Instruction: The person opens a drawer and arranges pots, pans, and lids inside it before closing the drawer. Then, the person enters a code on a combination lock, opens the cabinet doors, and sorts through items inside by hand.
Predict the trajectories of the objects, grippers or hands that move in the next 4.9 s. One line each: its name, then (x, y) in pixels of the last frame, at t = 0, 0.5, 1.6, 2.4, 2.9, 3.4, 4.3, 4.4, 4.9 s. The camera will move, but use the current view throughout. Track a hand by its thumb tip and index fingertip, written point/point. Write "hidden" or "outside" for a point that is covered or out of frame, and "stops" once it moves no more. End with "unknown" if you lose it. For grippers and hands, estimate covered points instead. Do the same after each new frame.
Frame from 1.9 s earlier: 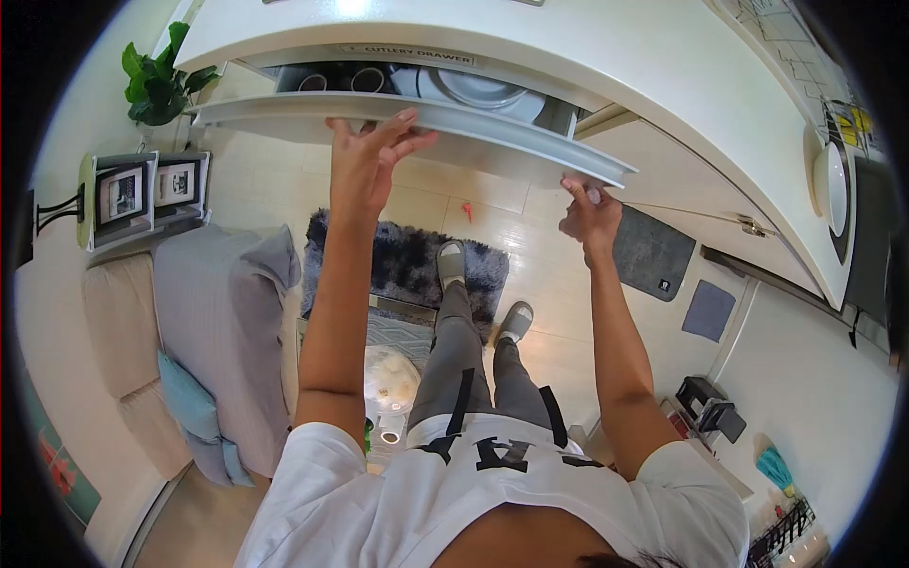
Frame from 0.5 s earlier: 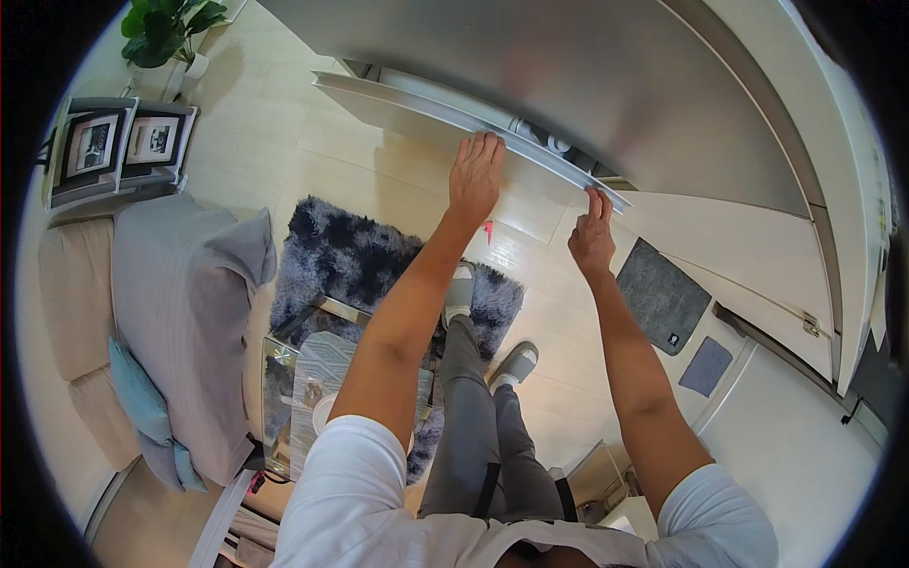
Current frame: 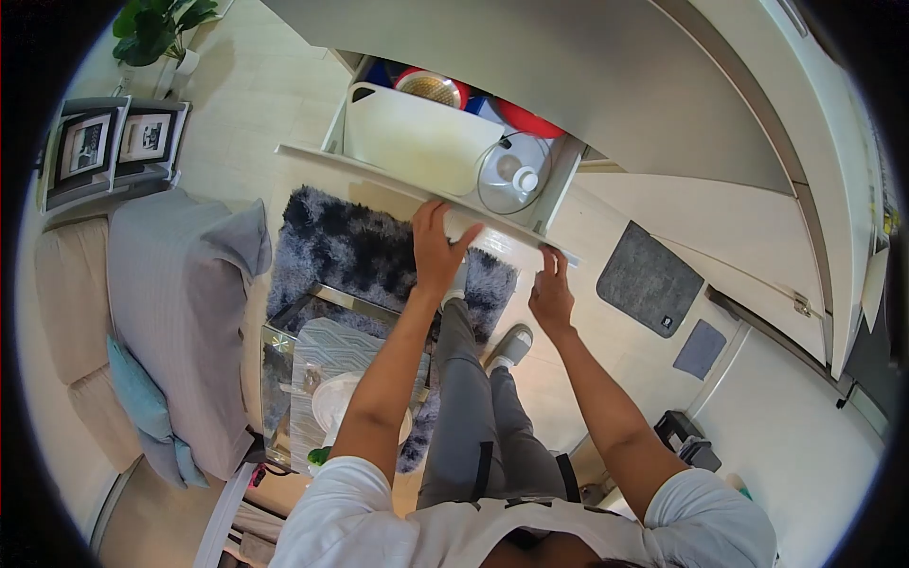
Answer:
deep cookware drawer: (433, 196) (409, 259) stops
white cutting board: (416, 139) (416, 139) (376, 220) (378, 233) (379, 233) (373, 239) (372, 230) stops
small pink cloth: hidden (510, 345) (508, 346) (789, 370) (866, 299) stops
small red saucepan: (430, 92) (430, 92) (430, 92) (430, 92) (430, 92) (430, 92) (380, 182) (380, 180) (363, 194)
left hand: (483, 229)/(458, 202) (421, 272)/(409, 276) (419, 237)/(420, 237) (448, 262)/(429, 243) (454, 287)/(456, 258) (443, 300)/(443, 278) (398, 219)/(396, 222) (396, 218)/(395, 219) (366, 204)/(374, 196)
right hand: (540, 281)/(545, 244) (510, 350)/(514, 309) (504, 351)/(509, 309) (804, 390)/(812, 363) (873, 293)/(874, 282) (675, 350)/(685, 332) (445, 182)/(437, 171) (445, 183)/(436, 170) (431, 220)/(424, 189)

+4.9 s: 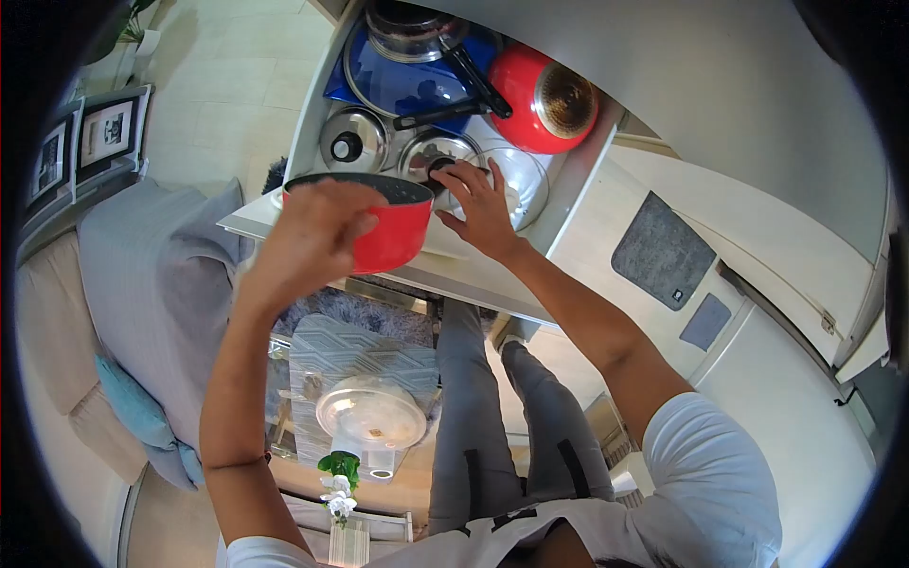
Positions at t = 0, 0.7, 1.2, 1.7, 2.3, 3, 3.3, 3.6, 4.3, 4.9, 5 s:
small red saucepan: (366, 223) (637, 284) (688, 440) (693, 474) (672, 509) (658, 450) (631, 408) (620, 375) (638, 332) (638, 250) (644, 246)
left hand: (366, 215)/(377, 203) (571, 238)/(561, 231) (553, 517)/(552, 511) (525, 520)/(524, 513) (505, 560)/(503, 555) (521, 535)/(521, 530) (518, 468)/(511, 461) (527, 416)/(522, 410) (502, 199)/(498, 191) (503, 219)/(518, 204) (503, 227)/(521, 209)
right hand: (447, 209)/(439, 171) (640, 343)/(651, 338) (666, 476)/(663, 469) (665, 494)/(666, 485) (637, 526)/(640, 517) (619, 448)/(621, 437) (604, 404)/(606, 394) (590, 386)/(593, 376) (604, 368)/(609, 360) (618, 305)/(622, 299) (621, 302)/(627, 298)

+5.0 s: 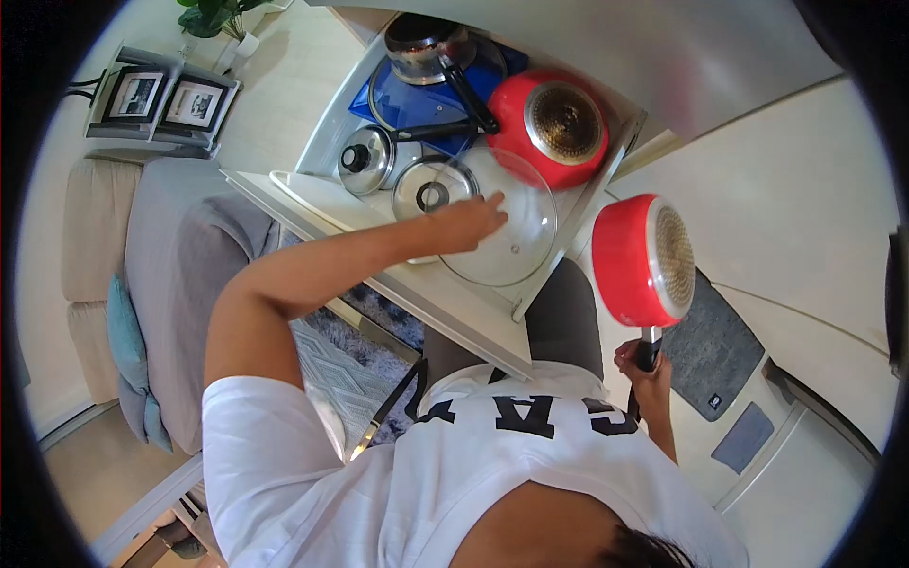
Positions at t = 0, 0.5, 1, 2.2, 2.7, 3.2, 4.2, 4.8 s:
small red saucepan: (643, 261) (576, 210) (536, 206) (536, 228) hidden hidden (590, 219) (519, 214)
glass lid with white knob: (494, 217) (344, 150) (209, 236) hidden hidden hidden hidden hidden
steel lid with black knob: (433, 196) (433, 196) (433, 196) (433, 196) (433, 196) (433, 196) (446, 205) (349, 134)
left hand: (469, 237)/(492, 218) (284, 135)/(285, 115) (163, 249)/(167, 231) unknown
right hand: (619, 357)/(626, 352) (585, 341)/(598, 338) (543, 323)/(555, 321) (554, 333)/(562, 344) unknown

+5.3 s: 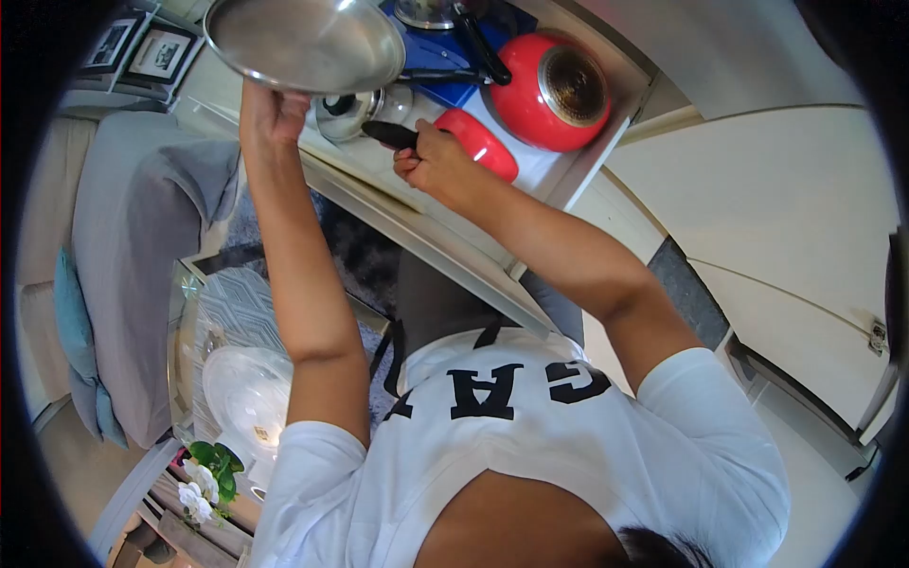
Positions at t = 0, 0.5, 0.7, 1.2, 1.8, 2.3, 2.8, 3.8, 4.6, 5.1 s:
small pink cloth: hidden hidden hidden hidden hidden hidden (633, 175) (515, 195) (698, 178) hidden
small red saucepan: (479, 146) (445, 149) (442, 148) (437, 145) (447, 154) stops
steel lid with black knob: (304, 43) (290, 66) hidden hidden hidden hidden hidden hidden hidden hidden
left hand: (267, 39)/(285, 32) (252, 62)/(282, 39) unknown
right hand: (420, 117)/(414, 130) (363, 107)/(354, 110) (353, 103)/(344, 109) (350, 103)/(347, 106) (461, 43)/(442, 40) unknown

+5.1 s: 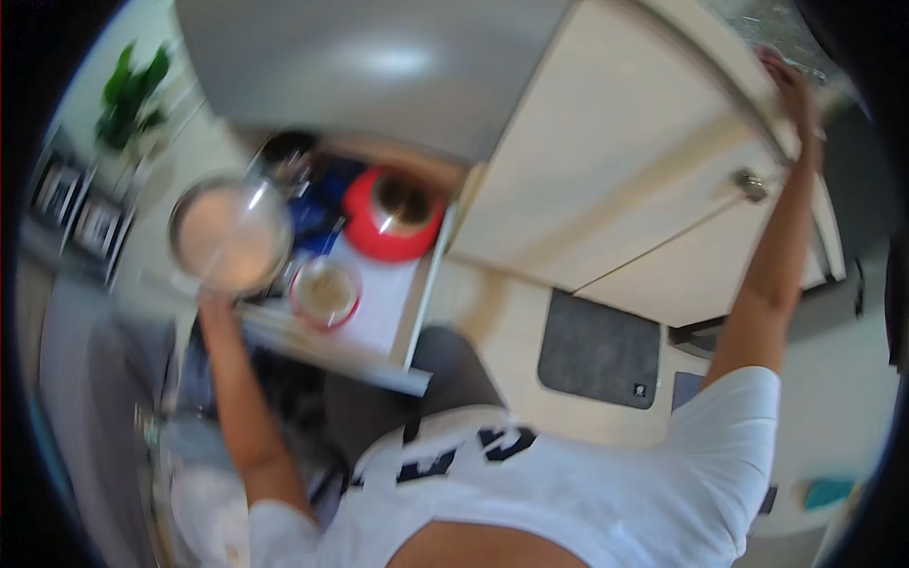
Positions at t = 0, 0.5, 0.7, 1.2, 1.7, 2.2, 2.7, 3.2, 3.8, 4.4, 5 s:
steel lid with black knob: hidden (232, 232) (288, 235) (314, 290) (319, 296) (321, 297) (323, 295) (324, 295) (319, 290) stops
steel saucepan with black handle: (288, 158) (288, 158) (288, 158) (288, 158) (288, 158) (288, 163) (276, 173) (303, 192) (236, 187) (211, 183) (190, 193)
right hand: (768, 65)/(763, 51) (442, 144)/(434, 134) (374, 221)/(371, 217) (389, 251)/(386, 253) (298, 233)/(290, 222) (320, 204)/(328, 190) (321, 219)/(328, 205) (364, 255)/(368, 236) (267, 260)/(267, 237) (314, 225)/(311, 222) (325, 218)/(315, 213)

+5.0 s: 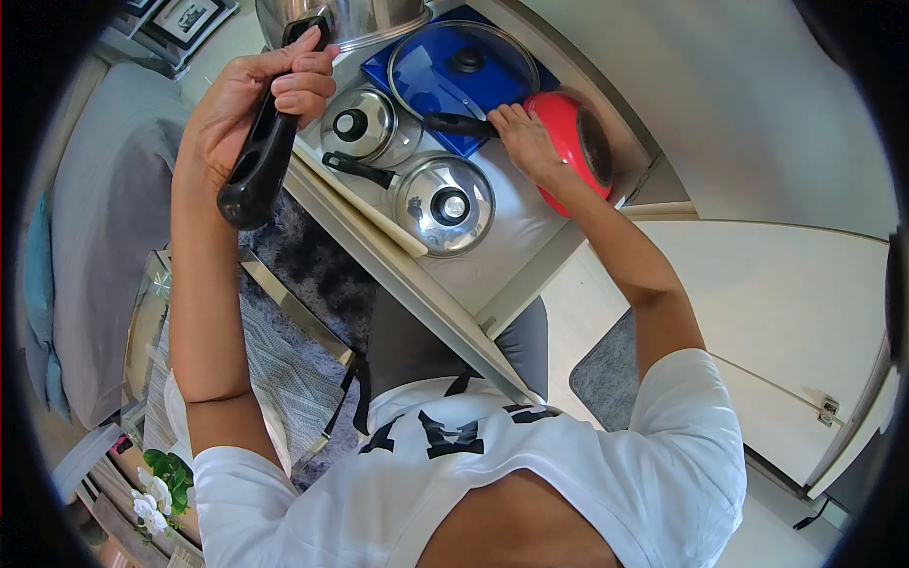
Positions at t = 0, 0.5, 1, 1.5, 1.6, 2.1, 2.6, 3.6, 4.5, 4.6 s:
steel saucepan with black handle: (341, 14) (361, 60) (455, 168) (562, 192) (562, 187) (554, 170) (543, 163) hidden (580, 180) (580, 180)
large red frying pan: (567, 152) (581, 145) (587, 142) (593, 140) (594, 140) (597, 136) (595, 134) (592, 145) (349, 56) (330, 62)
left hand: (307, 31)/(329, 41) (325, 83)/(351, 98) (430, 195)/(435, 220) (570, 243)/(559, 238) (569, 238)/(559, 235) (556, 220)/(547, 225) (548, 208)/(530, 204) (532, 106)/(519, 159) (342, 174)/(336, 167) (343, 159)/(332, 167)
right hand: (502, 128)/(492, 115) (567, 141)/(553, 113) (580, 134)/(571, 108) (582, 138)/(571, 108) (582, 137)/(571, 108) (582, 137)/(570, 109) (577, 141)/(565, 114) (522, 152)/(505, 135) (475, 86)/(478, 60) (478, 130)/(479, 116)

